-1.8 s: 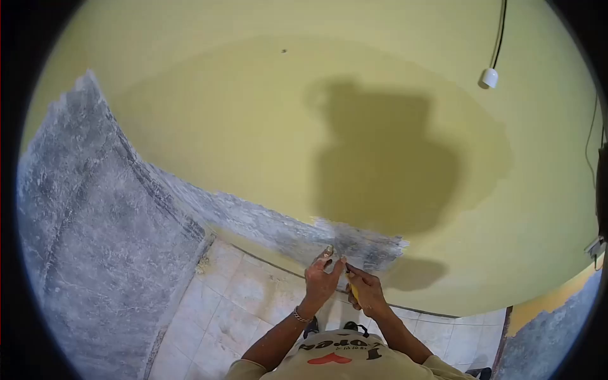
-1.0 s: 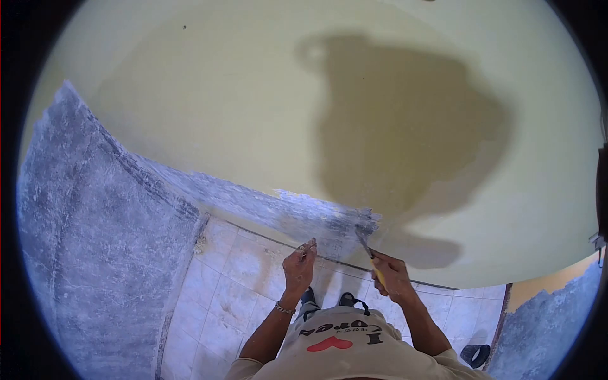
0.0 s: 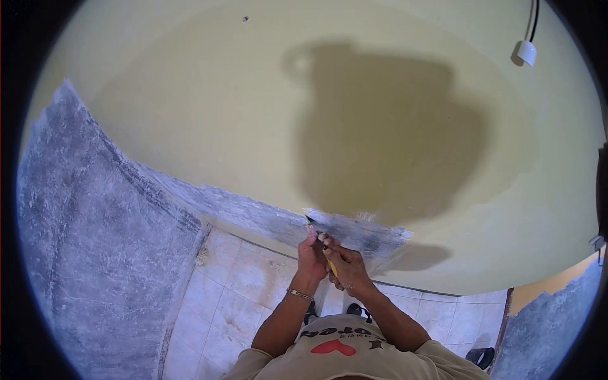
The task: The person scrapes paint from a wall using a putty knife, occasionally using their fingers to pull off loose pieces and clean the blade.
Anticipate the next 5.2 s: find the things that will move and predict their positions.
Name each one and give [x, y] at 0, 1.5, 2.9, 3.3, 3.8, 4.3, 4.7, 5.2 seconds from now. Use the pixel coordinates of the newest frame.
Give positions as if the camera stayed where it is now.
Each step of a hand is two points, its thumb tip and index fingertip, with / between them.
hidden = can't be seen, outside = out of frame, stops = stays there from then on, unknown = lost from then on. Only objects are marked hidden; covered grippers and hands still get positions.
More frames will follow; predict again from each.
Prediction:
putty knife with yellow handle: [325, 252] [325, 252] [307, 244] [300, 236] [316, 244] [293, 238] [320, 246] [270, 221]
left hand: [308, 226]/[320, 239] [311, 224]/[322, 240] [296, 222]/[300, 231] [291, 222]/[294, 230] [307, 225]/[311, 235] [284, 220]/[287, 227] [310, 224]/[315, 235] [265, 210]/[268, 215]
right hand: [329, 251]/[323, 247] [329, 253]/[322, 263] [310, 243]/[307, 255] [305, 245]/[305, 258] [320, 247]/[316, 259] [297, 241]/[298, 253] [325, 248]/[318, 254] [277, 223]/[276, 229]

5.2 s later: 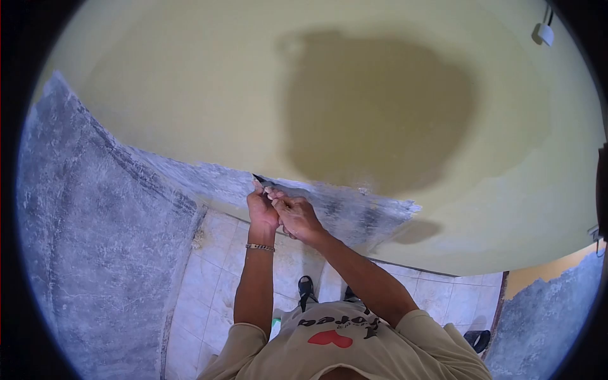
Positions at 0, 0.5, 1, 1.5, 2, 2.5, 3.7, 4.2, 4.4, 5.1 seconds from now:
putty knife with yellow handle: [271, 196] [334, 220] [293, 201] [338, 218] [293, 203] [346, 226] [327, 215] [266, 188] [284, 199] [352, 222]
left hand: [265, 185]/[269, 191] [323, 200]/[328, 210] [280, 185]/[285, 196] [317, 195]/[333, 210] [278, 183]/[288, 198] [324, 196]/[340, 214] [315, 194]/[321, 207] [252, 172]/[259, 185] [270, 181]/[277, 193] [337, 195]/[346, 213]
right hand: [279, 197]/[278, 204] [340, 221]/[333, 231] [299, 213]/[295, 217] [349, 230]/[342, 226] [301, 208]/[300, 212] [352, 235]/[342, 233] [336, 225]/[334, 243] [275, 196]/[277, 203] [291, 207]/[289, 209] [364, 232]/[358, 250]

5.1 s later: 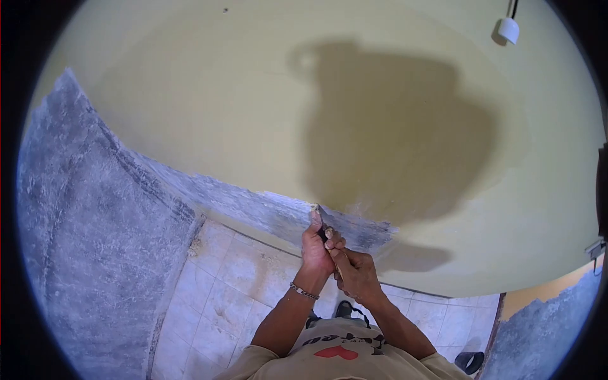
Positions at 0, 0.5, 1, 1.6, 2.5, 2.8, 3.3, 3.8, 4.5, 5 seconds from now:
putty knife with yellow handle: [328, 240] [323, 239] [272, 215] [338, 242] [309, 236] [328, 245] [334, 241] [351, 248] [412, 268] [352, 237]
left hand: [315, 214]/[323, 231] [304, 209]/[317, 225] [261, 197]/[272, 209] [324, 222]/[330, 232] [293, 210]/[303, 226] [316, 219]/[321, 233] [314, 213]/[319, 224] [333, 220]/[343, 236] [395, 239]/[405, 255] [332, 214]/[346, 225]
right hand: [337, 250]/[332, 268] [328, 247]/[325, 261] [280, 225]/[283, 234] [347, 252]/[341, 253] [318, 245]/[314, 247] [337, 256]/[331, 261] [340, 245]/[334, 253] [361, 255]/[354, 252] [424, 279]/[412, 274] [367, 245]/[361, 253]

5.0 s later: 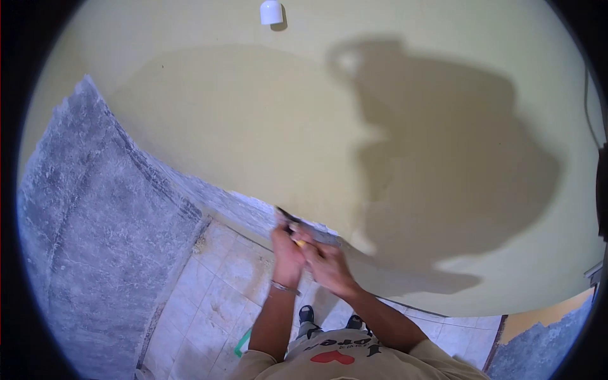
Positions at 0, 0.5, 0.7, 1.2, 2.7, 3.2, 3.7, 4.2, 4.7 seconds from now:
putty knife with yellow handle: [295, 237] [343, 270] [347, 272] [291, 243] [273, 235] [327, 265] [295, 251] [295, 252] [284, 247]
left hand: [282, 214]/[291, 225] [325, 236]/[340, 253] [330, 241]/[344, 252] [274, 213]/[282, 234] [257, 208]/[268, 223] [310, 232]/[323, 254] [279, 216]/[289, 236] [280, 216]/[290, 238] [274, 212]/[283, 234]
right hand: [305, 245]/[304, 253] [350, 280]/[342, 274] [357, 281]/[348, 289] [296, 245]/[291, 251] [277, 238]/[274, 244] [336, 271]/[327, 280] [301, 255]/[299, 273] [300, 254]/[299, 273] [289, 254]/[286, 270]

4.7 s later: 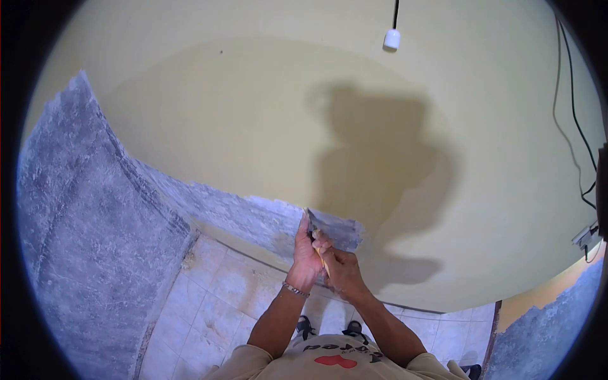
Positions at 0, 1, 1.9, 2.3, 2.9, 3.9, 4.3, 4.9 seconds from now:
putty knife with yellow handle: [315, 243] [271, 224] [298, 236] [293, 234] [273, 228] [284, 233] [265, 221] [273, 227]
left hand: [302, 211]/[312, 231] [255, 196]/[267, 210] [279, 209]/[291, 220] [275, 207]/[286, 224] [263, 205]/[271, 225] [270, 202]/[278, 222] [255, 200]/[262, 216] [262, 201]/[268, 221]
right hand: [324, 249]/[320, 265] [279, 224]/[278, 237] [305, 247]/[298, 239] [300, 244]/[296, 237] [278, 236]/[277, 239] [288, 237]/[286, 243] [274, 231]/[275, 236] [273, 233]/[275, 237]

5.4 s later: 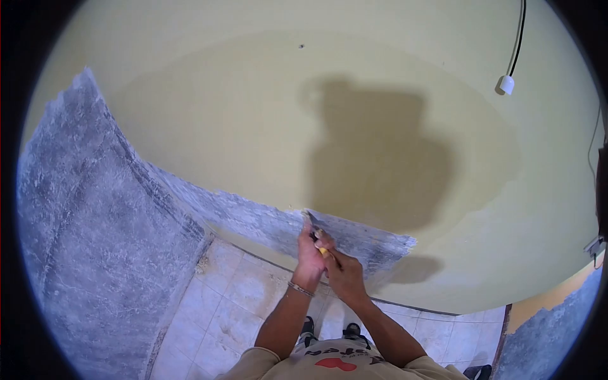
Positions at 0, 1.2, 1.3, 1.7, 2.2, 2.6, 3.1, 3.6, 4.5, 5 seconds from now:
putty knife with yellow handle: [319, 244] [313, 242] [316, 242] [298, 245] [297, 269] [304, 265] stops
left hand: [305, 216]/[315, 237] [299, 211]/[308, 232] [298, 213]/[308, 233] [278, 219]/[294, 232] [281, 236]/[281, 229] [261, 241]/[259, 238] [248, 246]/[242, 246] [246, 247]/[243, 247] [266, 257]/[269, 257] [289, 259]/[285, 254]
right hand: [327, 254]/[327, 254] [320, 252]/[319, 250] [323, 253]/[322, 254] [306, 254]/[301, 250] [311, 274]/[301, 271] [318, 270]/[308, 270] [311, 276]/[305, 271] [311, 277]/[309, 270] [314, 276]/[312, 272] [320, 273]/[305, 277]

